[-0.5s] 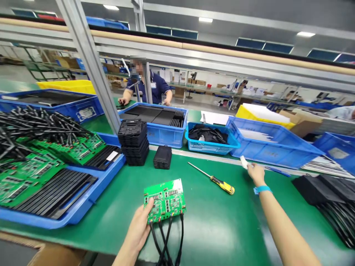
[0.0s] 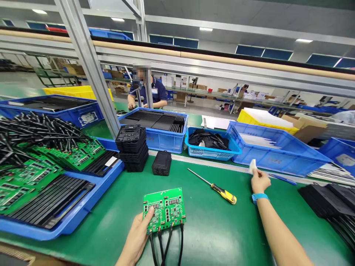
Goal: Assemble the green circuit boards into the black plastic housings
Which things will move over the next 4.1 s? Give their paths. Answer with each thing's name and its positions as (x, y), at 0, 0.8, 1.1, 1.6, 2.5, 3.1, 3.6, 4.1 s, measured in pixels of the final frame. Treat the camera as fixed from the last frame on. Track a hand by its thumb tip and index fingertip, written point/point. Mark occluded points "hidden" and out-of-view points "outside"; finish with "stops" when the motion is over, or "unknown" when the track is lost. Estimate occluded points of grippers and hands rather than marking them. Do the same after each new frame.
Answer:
green circuit board with two cables: (154, 211) (158, 211) (158, 212) (160, 212) (159, 217) (167, 221) (136, 186) (131, 184)
green circuit board with two cables: (173, 207) (174, 208) (173, 209) (176, 210) (175, 212) (184, 222) (223, 216) (259, 210)
yellow and black screwdriver: (217, 188) (217, 188) (214, 190) (241, 191) stops
small white scrap: (220, 167) (181, 162) stops
left hand: (158, 206)/(164, 209) (154, 209)/(165, 211) (155, 209)/(165, 212) (155, 208)/(165, 213) (155, 209)/(165, 215) (158, 215)/(171, 225) (130, 182)/(129, 176) (124, 156)/(131, 151)

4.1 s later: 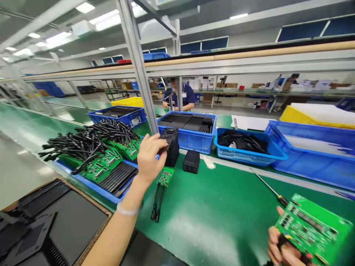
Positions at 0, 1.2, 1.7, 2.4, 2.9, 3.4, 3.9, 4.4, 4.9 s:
green circuit board with two cables: (313, 229) (210, 229) (208, 228) (207, 230) (208, 229) (208, 229) (208, 229) (208, 229) (207, 232)
black plastic housing base: (169, 135) (210, 234) (208, 233) (207, 233) (207, 233) (208, 232) (208, 232) (207, 232) (208, 236)
left hand: (165, 150)/(169, 146) (208, 249)/(219, 227) (205, 253)/(216, 227) (207, 255)/(215, 229) (206, 254)/(215, 228) (209, 251)/(216, 228) (210, 250)/(215, 228) (209, 243)/(217, 234) outside/(217, 239)
right hand: (282, 242)/(278, 210) (227, 247)/(222, 247) (226, 239)/(222, 242) (226, 230)/(228, 238) (227, 233)/(223, 235) (225, 236)/(225, 239) (224, 248)/(224, 253) (224, 243)/(218, 239) (227, 242)/(220, 243)

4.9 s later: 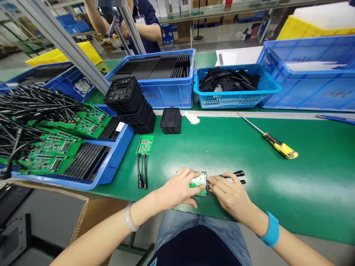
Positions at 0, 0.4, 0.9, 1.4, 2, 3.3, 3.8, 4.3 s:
yellow and black screwdriver: (271, 139) (271, 139) (271, 139) (269, 140) (216, 169) (222, 193) (226, 181) (236, 150)
black plastic housing base: (196, 185) (197, 186) (193, 183) (194, 181) (195, 180) (192, 178) (196, 182) (192, 182)
left hand: (198, 208)/(204, 186) (205, 212)/(205, 184) (204, 194)/(204, 183) (211, 205)/(203, 183) (204, 195)/(204, 188) (198, 215)/(193, 169) (200, 200)/(201, 171) (179, 123)/(165, 108)
right hand: (213, 187)/(207, 188) (214, 189)/(208, 189) (203, 195)/(201, 178) (262, 141)/(272, 150) (199, 170)/(203, 173) (197, 193)/(200, 198) (211, 180)/(212, 182) (218, 159)/(215, 152)

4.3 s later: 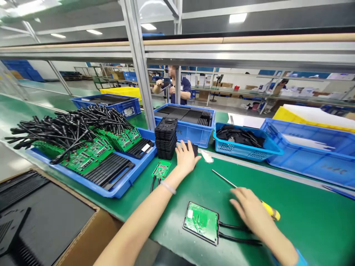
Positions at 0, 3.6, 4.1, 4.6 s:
black plastic housing base: (202, 224) outside outside (207, 253)
black ribbed housing cover: (191, 150) (206, 260) (205, 264) (214, 251)
left hand: (199, 158)/(190, 144) outside/(212, 264) outside/(210, 261) outside

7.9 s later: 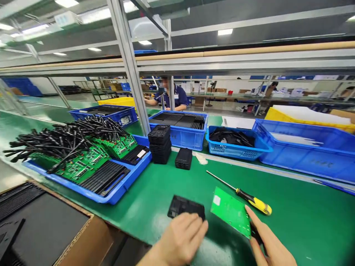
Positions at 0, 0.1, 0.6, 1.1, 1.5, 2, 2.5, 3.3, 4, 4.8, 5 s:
green circuit board with two cables: (231, 211) (221, 212) (203, 220) (201, 220) (201, 219) (201, 216) stops
black plastic housing base: (187, 209) (192, 226) (198, 230) (200, 230) (200, 227) (200, 228) (200, 227) stops
left hand: (200, 231)/(206, 222) (212, 255)/(214, 246) (202, 238)/(207, 215) (200, 259)/(206, 221) (201, 259)/(206, 222) (201, 257)/(206, 223) (200, 254)/(206, 222) (201, 252)/(206, 223) (202, 250)/(206, 222) (202, 242)/(206, 222) (202, 240)/(208, 225)
right hand: (252, 238)/(247, 211) (244, 232)/(240, 207) (224, 232)/(218, 232) (217, 236)/(215, 241) (216, 228)/(216, 232) (215, 225)/(216, 231) (215, 222)/(217, 229) (215, 222)/(219, 233) (217, 233)/(215, 236) (221, 236)/(210, 228) (220, 237)/(209, 229)

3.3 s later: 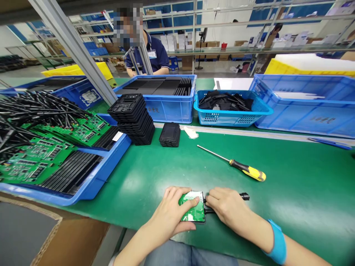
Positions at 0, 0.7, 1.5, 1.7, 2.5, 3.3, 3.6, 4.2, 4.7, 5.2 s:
green circuit board with two cables: (190, 206) (190, 206) (190, 206) (190, 205) (190, 206) (182, 204) stops
yellow and black screwdriver: (238, 165) (238, 165) (238, 165) (238, 165) (238, 165) (238, 165) (237, 164) (217, 181) (183, 194) (184, 216)
black plastic housing base: (191, 208) (191, 208) (190, 207) (190, 207) (191, 208) (182, 206) stops
left hand: (194, 227)/(198, 201) (195, 225)/(198, 200) (194, 219)/(198, 201) (195, 217)/(200, 203) (198, 230)/(198, 205) (195, 225)/(197, 208) (196, 224)/(199, 206) (198, 224)/(199, 208) (201, 222)/(200, 211) (200, 220)/(202, 204)
right hand: (207, 199)/(211, 207) (210, 212)/(207, 213) (213, 215)/(202, 207) (213, 216)/(201, 207) (211, 211)/(202, 210) (199, 216)/(192, 205) (233, 165)/(239, 165) (195, 181)/(201, 185) (169, 189)/(171, 193) (166, 217)/(166, 223)

